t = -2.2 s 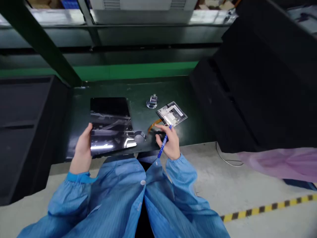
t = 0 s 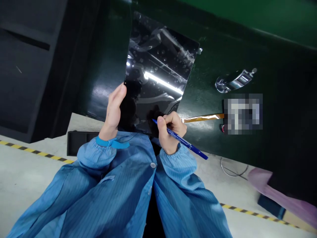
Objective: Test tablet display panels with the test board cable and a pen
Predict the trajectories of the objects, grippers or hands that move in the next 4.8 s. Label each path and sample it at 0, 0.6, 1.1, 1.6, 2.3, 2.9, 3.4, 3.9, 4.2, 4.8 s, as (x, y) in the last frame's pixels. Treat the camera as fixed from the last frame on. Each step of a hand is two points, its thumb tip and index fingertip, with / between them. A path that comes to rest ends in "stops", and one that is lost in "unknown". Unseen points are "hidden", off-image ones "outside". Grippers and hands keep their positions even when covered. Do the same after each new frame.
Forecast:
black tablet display panel: (156, 76) (158, 75) (157, 75) (157, 76) (157, 75) outside hidden hidden hidden hidden
blue pen: (181, 139) (188, 141) (186, 138) (189, 138) (225, 151) (247, 161) (244, 163) (260, 181) (266, 155) outside
left hand: (126, 83)/(135, 83) (125, 84)/(134, 82) (125, 84)/(135, 80) (122, 85)/(128, 81) (127, 84)/(134, 81) unknown
right hand: (159, 116)/(164, 129) (165, 117)/(170, 131) (166, 114)/(169, 127) (165, 115)/(170, 129) (226, 127)/(220, 134) (260, 138)/(249, 138) (272, 144)/(256, 137) (298, 160)/(277, 145) (289, 139)/(269, 129) outside

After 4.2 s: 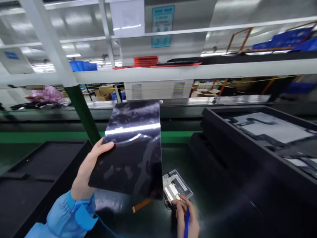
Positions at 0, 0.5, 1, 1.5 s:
black tablet display panel: (131, 148) (132, 152) (138, 157) (135, 166)
blue pen: (187, 223) (168, 205) stops
left hand: (114, 141)/(112, 135) (122, 160)/(121, 151) (127, 163)/(127, 155) (123, 171)/(124, 166)
right hand: (179, 200)/(180, 197) (161, 193)/(159, 172) (155, 187)/(155, 178) (150, 181)/(155, 169)

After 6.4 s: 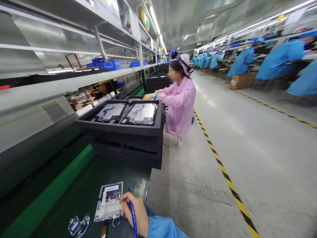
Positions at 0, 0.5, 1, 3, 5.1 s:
blue pen: (133, 213) (129, 211) (131, 209) outside outside
right hand: (121, 201)/(119, 202) (120, 204)/(117, 206) (116, 210)/(114, 204) unknown

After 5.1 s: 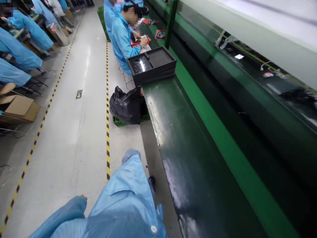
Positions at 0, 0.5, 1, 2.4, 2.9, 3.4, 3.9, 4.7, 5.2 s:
pink bubble wrap bag: hidden (127, 84) hidden outside hidden hidden hidden hidden hidden

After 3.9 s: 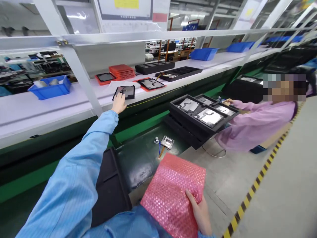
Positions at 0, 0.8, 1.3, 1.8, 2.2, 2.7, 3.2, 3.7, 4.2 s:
black tablet display panel: (124, 93) (119, 76) (121, 69) (115, 90) (111, 88) (113, 94) (113, 94) hidden hidden
pink bubble wrap bag: (139, 170) (147, 109) (128, 101) (115, 95) (115, 95) (115, 95) (115, 95) hidden hidden
left hand: (126, 106)/(126, 96) (111, 83)/(110, 83) (107, 81)/(110, 78) (115, 92)/(113, 89) (114, 92)/(109, 89) (114, 105)/(115, 101) (117, 178)/(115, 176) (129, 181)/(116, 175) (132, 191)/(123, 194)

